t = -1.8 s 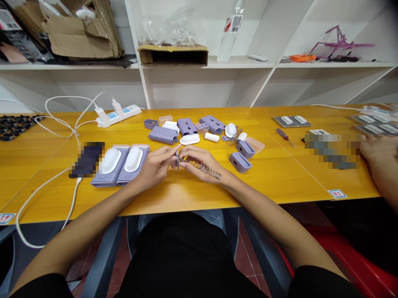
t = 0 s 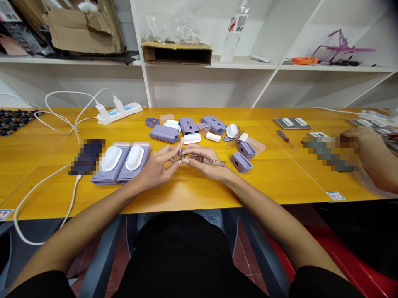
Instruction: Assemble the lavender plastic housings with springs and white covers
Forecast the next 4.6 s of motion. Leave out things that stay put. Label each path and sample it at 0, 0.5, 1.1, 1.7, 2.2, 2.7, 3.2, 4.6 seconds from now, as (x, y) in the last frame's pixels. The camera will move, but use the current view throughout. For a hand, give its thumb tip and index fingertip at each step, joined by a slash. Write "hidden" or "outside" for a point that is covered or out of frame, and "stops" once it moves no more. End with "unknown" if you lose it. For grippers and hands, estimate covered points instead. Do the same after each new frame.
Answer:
long metal coil spring: (203, 160) (202, 160) (199, 167) (197, 170) (195, 173) (198, 170) stops
left hand: (181, 162)/(188, 141) (180, 161)/(187, 142) (177, 159)/(185, 144) (176, 159)/(184, 148) (176, 162)/(184, 157) (180, 162)/(181, 166) (181, 160)/(185, 154) (180, 158)/(181, 143)
right hand: (183, 161)/(180, 159) (183, 161)/(180, 159) (182, 162)/(176, 159) (182, 163)/(176, 162) (180, 166)/(176, 166) (181, 166)/(176, 164) (182, 164)/(176, 161) (183, 162)/(176, 157)

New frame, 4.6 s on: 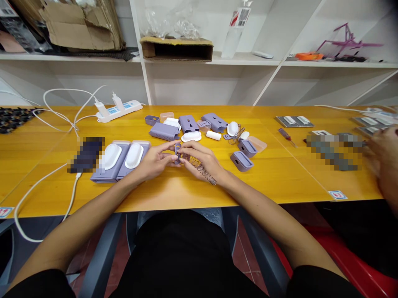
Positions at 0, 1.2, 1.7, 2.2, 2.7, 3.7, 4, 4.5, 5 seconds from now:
long metal coil spring: (198, 167) (200, 168) (201, 169) (197, 173) (196, 173) (197, 172) (197, 170) (200, 174) (198, 177)
left hand: (180, 157)/(181, 141) (182, 155)/(187, 146) (182, 162)/(188, 146) (177, 160)/(188, 144) (176, 157)/(187, 148) (178, 154)/(183, 146) stops
right hand: (183, 160)/(176, 155) (182, 164)/(177, 160) (185, 164)/(179, 162) (185, 164)/(176, 162) (182, 165)/(173, 157) (182, 159)/(177, 150) (182, 160)/(176, 148) (188, 150)/(184, 147) (187, 152)/(185, 150)

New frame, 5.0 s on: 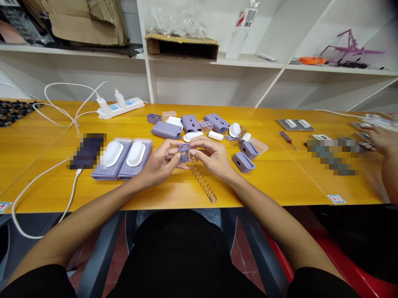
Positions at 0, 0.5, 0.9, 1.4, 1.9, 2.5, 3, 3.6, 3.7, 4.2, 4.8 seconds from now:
long metal coil spring: (200, 177) (200, 179) (201, 180) (200, 180) (202, 179) (197, 181) (199, 179) (188, 189) (197, 188) (194, 186) (199, 183)

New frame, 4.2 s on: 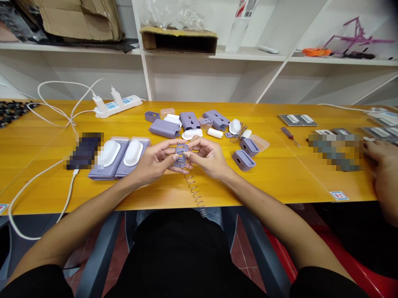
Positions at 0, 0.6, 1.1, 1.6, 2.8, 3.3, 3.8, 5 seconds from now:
small lavender plastic plate: (181, 156) (179, 155) (176, 151) (177, 152) (179, 153) (180, 151) (175, 150) (181, 149)
long metal coil spring: (192, 185) (197, 182) (195, 175) (202, 170) (203, 172) (203, 172) (202, 171) (190, 122)
left hand: (184, 156)/(188, 142) (182, 152)/(185, 142) (180, 150)/(183, 138) (180, 152)/(183, 140) (180, 157)/(181, 149) (179, 152)/(186, 142) (179, 151)/(181, 141) (179, 147)/(171, 144)
right hand: (184, 155)/(186, 151) (184, 154)/(185, 144) (185, 163)/(176, 147) (186, 160)/(180, 149) (175, 168)/(182, 156) (176, 165)/(181, 153) (179, 161)/(181, 148) (180, 155)/(181, 143)

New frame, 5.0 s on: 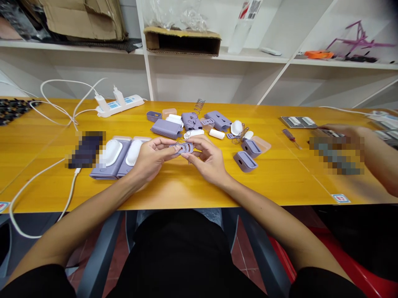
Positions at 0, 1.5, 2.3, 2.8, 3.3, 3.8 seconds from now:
long metal coil spring: (193, 123) (190, 150) (192, 142) (189, 145) (185, 140) (191, 142)
left hand: (182, 148)/(174, 144) (188, 154)/(180, 153) (189, 156)/(179, 156) (189, 158)/(179, 157) (188, 159)/(178, 158) (188, 156)/(181, 156)
right hand: (183, 156)/(183, 144) (182, 157)/(187, 157) (185, 163)/(186, 159) (183, 164)/(186, 160) (182, 162)/(188, 160) (183, 160)/(188, 158)

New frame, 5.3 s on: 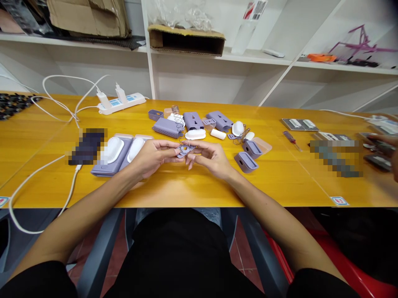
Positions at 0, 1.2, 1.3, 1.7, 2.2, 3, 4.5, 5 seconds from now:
small lavender plastic plate: (184, 151) (184, 150) (184, 150) (184, 153) (184, 153) (182, 148) (174, 141) (174, 143)
long metal coil spring: (179, 127) (210, 137) (211, 138) (207, 140) (213, 141) (202, 138) (193, 124) (196, 132)
left hand: (184, 151)/(181, 147) (189, 158)/(189, 148) (189, 156)/(188, 148) (190, 155)/(186, 152) (190, 157)/(187, 151) (188, 154)/(182, 142) (178, 137)/(175, 135) (179, 139)/(176, 136)
right hand: (188, 158)/(181, 145) (185, 158)/(190, 150) (185, 159)/(190, 149) (194, 154)/(192, 139) (196, 147)/(196, 143) (189, 155)/(190, 139) (231, 135)/(240, 140) (223, 162)/(228, 154)

